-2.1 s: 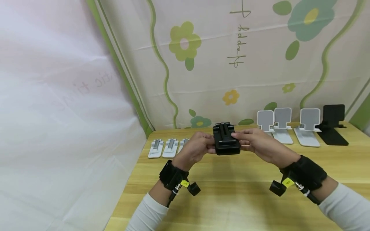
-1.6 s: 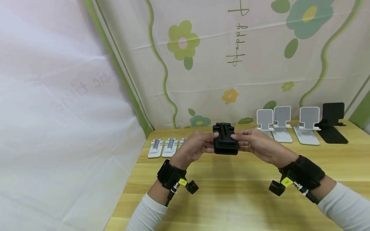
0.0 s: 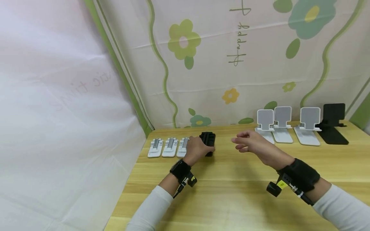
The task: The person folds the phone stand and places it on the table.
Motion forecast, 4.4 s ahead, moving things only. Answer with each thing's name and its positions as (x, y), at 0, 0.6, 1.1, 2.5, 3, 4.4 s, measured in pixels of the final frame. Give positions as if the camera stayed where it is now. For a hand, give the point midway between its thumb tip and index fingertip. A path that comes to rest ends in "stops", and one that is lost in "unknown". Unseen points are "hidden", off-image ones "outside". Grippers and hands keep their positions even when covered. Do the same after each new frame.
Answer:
black phone stand: (208, 142) (203, 144) (202, 143) (198, 144) stops
white phone stand: (265, 126) (265, 126) (261, 131) (250, 123) (231, 134) (231, 134)
left hand: (210, 150) (206, 154) (207, 154) (218, 133) (228, 144) (229, 146)
right hand: (236, 138) (239, 139) (255, 122) (252, 108) (231, 118) (231, 126)

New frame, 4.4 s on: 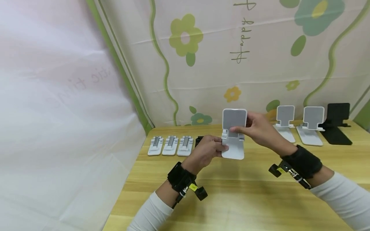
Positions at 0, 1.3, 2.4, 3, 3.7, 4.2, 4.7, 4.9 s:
white phone stand: (234, 133) (232, 136) (223, 136) (225, 135) (227, 138) (226, 135) (200, 146) (180, 150)
left hand: (231, 146) (229, 143) (220, 138) (220, 135) (224, 138) (239, 147) (203, 155) (181, 161)
right hand: (233, 125) (233, 122) (226, 133) (232, 137) (233, 142) (231, 145) (249, 133) (271, 118)

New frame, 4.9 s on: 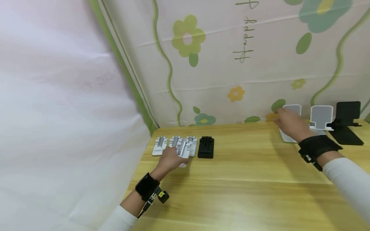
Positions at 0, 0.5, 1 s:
white phone stand: (183, 151) (158, 163) (155, 164)
left hand: (184, 162) (157, 174) (153, 174)
right hand: (276, 117) (289, 108) (289, 109)

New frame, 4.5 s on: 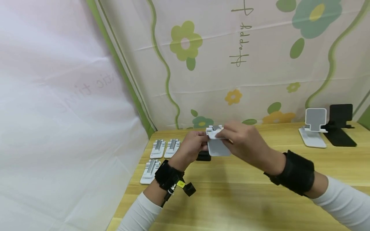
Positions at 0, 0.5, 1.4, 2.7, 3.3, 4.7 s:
white phone stand: (217, 140) (213, 136) (218, 139) (220, 140) (209, 147) (170, 170)
left hand: (213, 137) (209, 133) (211, 132) (229, 143) (213, 154) (171, 178)
right hand: (221, 140) (217, 145) (225, 141) (226, 146) (226, 147) (285, 124)

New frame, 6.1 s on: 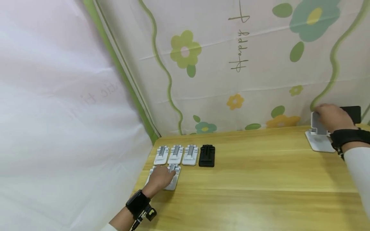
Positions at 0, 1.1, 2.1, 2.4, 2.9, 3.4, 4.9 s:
white phone stand: (172, 176) (165, 175) stops
white phone stand: (320, 132) (225, 141) (224, 143) (223, 145) (219, 147) (215, 148) (212, 145)
left hand: (171, 177) (225, 148) (233, 154) (233, 155) (230, 156) (224, 150) (215, 141)
right hand: (322, 114) (246, 127) (231, 130) (231, 131) (231, 127) (227, 143) (228, 142)

